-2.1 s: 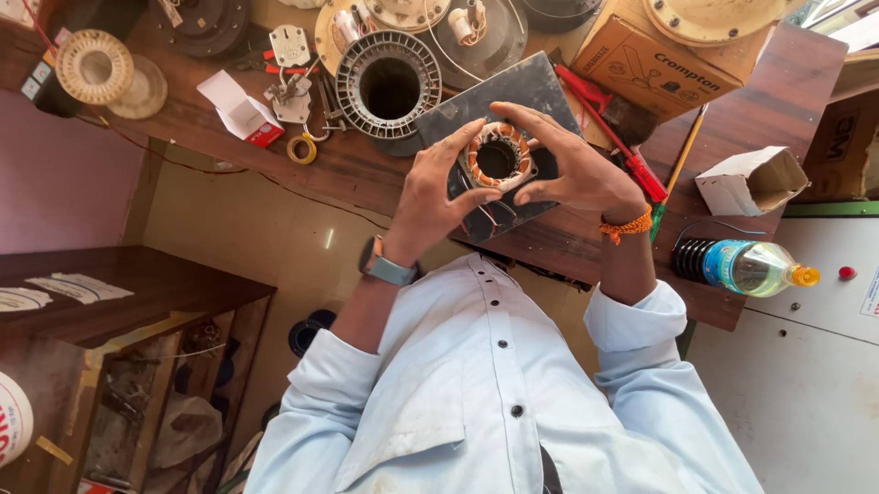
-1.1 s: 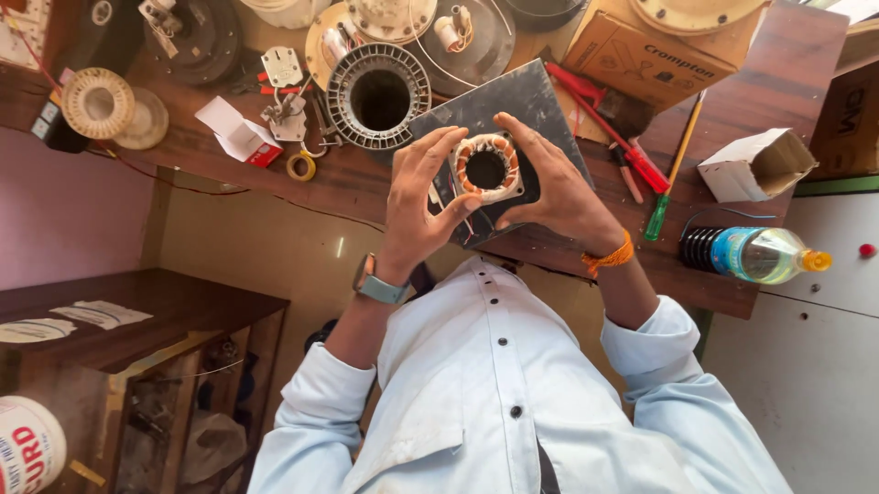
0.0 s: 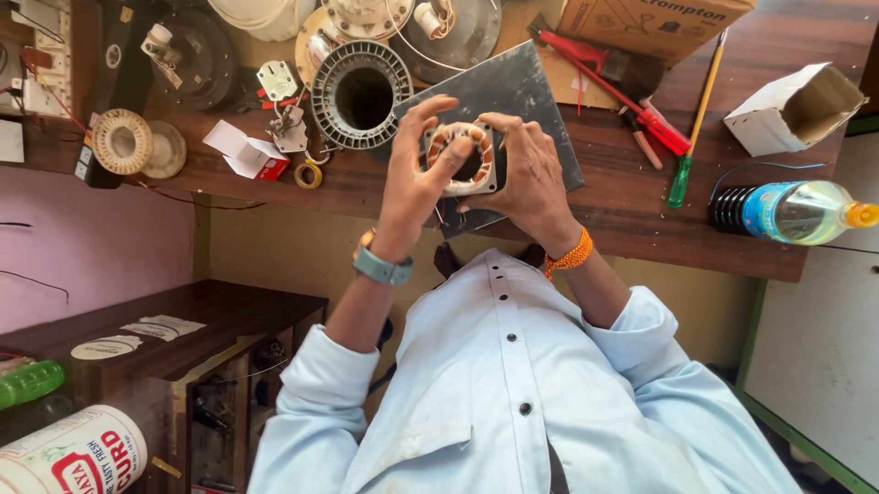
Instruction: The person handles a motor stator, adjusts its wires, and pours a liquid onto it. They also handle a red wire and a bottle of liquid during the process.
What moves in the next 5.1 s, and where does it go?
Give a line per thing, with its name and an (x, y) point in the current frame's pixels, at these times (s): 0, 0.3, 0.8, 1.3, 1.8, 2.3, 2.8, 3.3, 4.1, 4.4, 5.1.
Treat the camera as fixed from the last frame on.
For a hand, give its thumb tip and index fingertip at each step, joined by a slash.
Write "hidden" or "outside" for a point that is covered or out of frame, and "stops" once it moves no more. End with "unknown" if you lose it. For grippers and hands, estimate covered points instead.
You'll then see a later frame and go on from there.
copper-wound motor stator with lead wires: (461, 159) (461, 151) (460, 144) (468, 152) (467, 149) (476, 158) (478, 162) (468, 150) (495, 146) (487, 149) (483, 153)
left hand: (468, 141)/(452, 101) (455, 155)/(416, 113) (467, 119)/(466, 81) (473, 117)/(476, 104) (454, 140)/(425, 92) (474, 129)/(464, 95) (479, 122)/(477, 109) (463, 146)/(422, 104) (475, 111)/(477, 96) (477, 116)/(476, 91) (499, 201)/(484, 113)
right hand: (460, 206)/(485, 119) (457, 205)/(495, 118) (436, 207)/(479, 104) (445, 202)/(487, 118) (468, 200)/(508, 88) (456, 211)/(487, 122) (452, 195)/(487, 125) (462, 209)/(499, 113) (466, 190)/(515, 125) (459, 195)/(510, 120) (483, 203)/(497, 109)

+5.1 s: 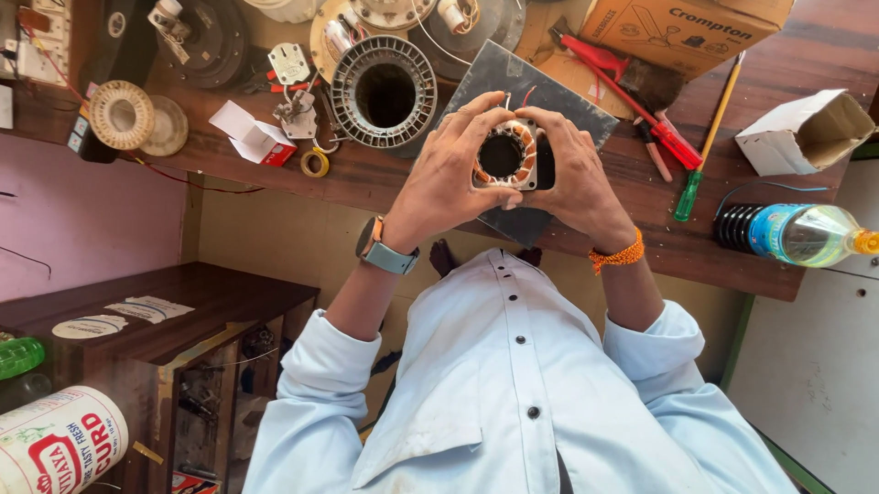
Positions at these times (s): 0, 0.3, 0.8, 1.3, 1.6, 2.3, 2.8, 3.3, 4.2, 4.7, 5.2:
left hand: (516, 204)/(509, 115) (522, 197)/(508, 111) (520, 191)/(506, 108) (511, 202)/(503, 85) (510, 195)/(516, 100) (428, 243)/(428, 215) (462, 270)/(464, 244) (481, 283)/(483, 267) (515, 299)/(520, 294) (508, 312)/(514, 307) (505, 314)/(515, 311)
right hand: (498, 205)/(520, 112) (505, 204)/(523, 113) (500, 201)/(519, 104) (495, 211)/(521, 76) (494, 212)/(518, 84) (592, 261)/(575, 233) (556, 243)/(547, 235) (547, 282)/(546, 274) (588, 328)/(585, 318) (558, 400)/(557, 389) (569, 392)/(568, 384)

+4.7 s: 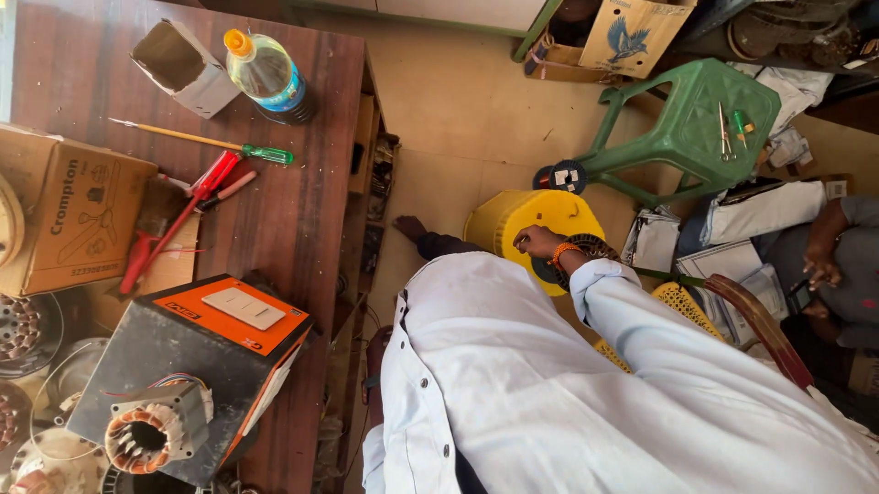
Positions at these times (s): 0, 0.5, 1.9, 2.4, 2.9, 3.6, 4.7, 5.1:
copper-wound motor stator with lead wires: (155, 432) (155, 432) (155, 432) (155, 432) (113, 472) (216, 384) (136, 410) (129, 424)
left hand: (408, 306)/(409, 295) (410, 310)/(411, 295) (325, 378)/(320, 365) (235, 395)/(133, 407) outside/(63, 484) (168, 441)/(183, 354) (197, 414)/(161, 422) (220, 439)/(206, 447)
right hand: (498, 245)/(491, 242) (487, 236)/(484, 232) (433, 230)/(431, 230) (388, 251)/(387, 254) (399, 248)/(400, 250) (182, 383)/(134, 396) (118, 370)/(150, 331) (195, 286)/(207, 292)

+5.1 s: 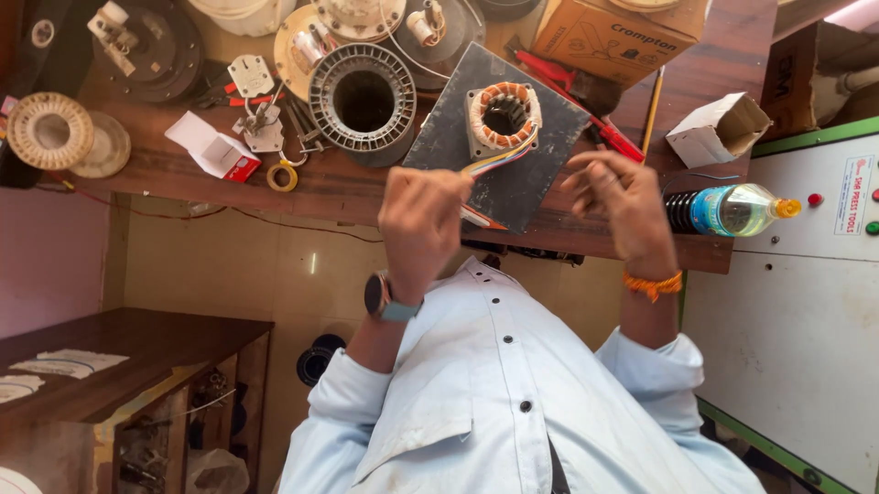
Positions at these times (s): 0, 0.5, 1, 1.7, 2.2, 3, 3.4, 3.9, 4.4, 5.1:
left hand: (462, 188)/(465, 182) (526, 257)/(533, 242) (485, 208)/(490, 203) (482, 192)/(484, 183) (492, 192)/(489, 163) (513, 196)/(513, 190) (512, 197)/(516, 189) (503, 194)/(506, 196) (530, 205)/(515, 205) (529, 214)/(523, 205)
right hand: (592, 163)/(570, 163) (525, 171)/(518, 171) (553, 187)/(540, 174) (537, 187)/(525, 183) (531, 173)/(518, 172) (541, 153)/(548, 140) (540, 153)/(524, 154) (542, 158)/(535, 156) (534, 169)/(532, 164) (529, 166)/(521, 162)

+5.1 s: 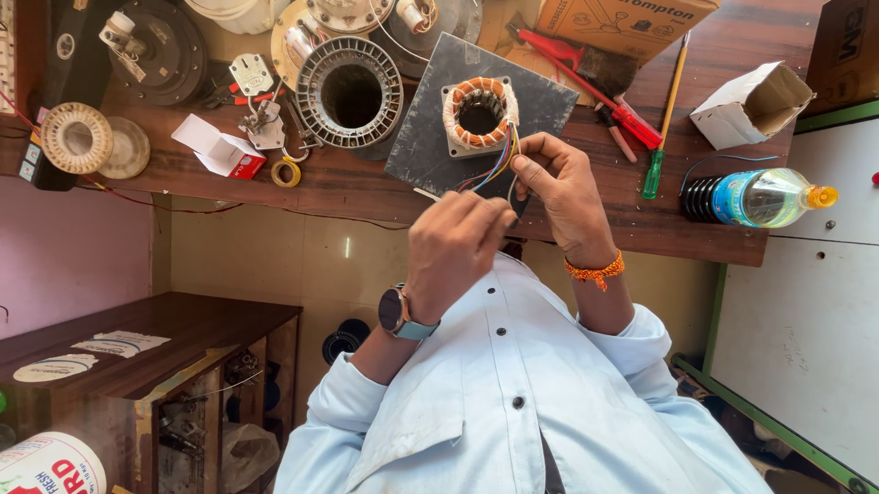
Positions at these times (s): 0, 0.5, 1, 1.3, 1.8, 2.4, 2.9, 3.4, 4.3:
left hand: (510, 212)/(504, 203) (462, 176)/(460, 146) (490, 186)/(476, 174) (482, 182)/(479, 175) (459, 168)/(458, 158) (392, 116)/(398, 145) (385, 125)/(394, 138) (434, 159)/(428, 136) (430, 148)/(431, 151)
right hand: (517, 159)/(510, 155) (522, 153)/(526, 136) (530, 154)/(537, 142) (533, 152)/(533, 141) (527, 153)/(524, 150) (571, 155)/(569, 149) (586, 166)/(582, 157) (584, 172)/(582, 173) (608, 162)/(603, 170)

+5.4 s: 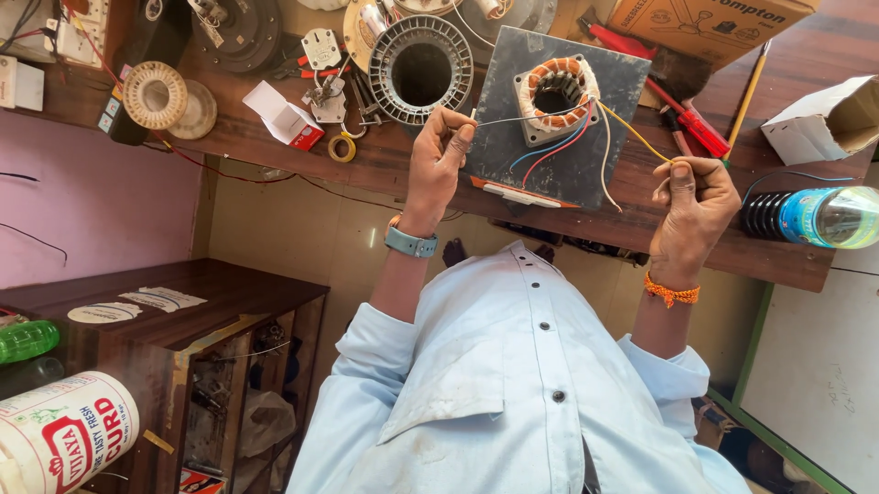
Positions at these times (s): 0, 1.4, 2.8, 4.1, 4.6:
long red wire: (209, 167) hidden (225, 213) (11, 134) (50, 70)
left hand: (476, 114)/(478, 113) (213, 203)/(207, 208) (282, 217)/(302, 221) (40, 34)/(37, 30) outside
right hand: (679, 144)/(676, 154) (442, 223)/(440, 232) (286, 302)/(288, 303) unknown

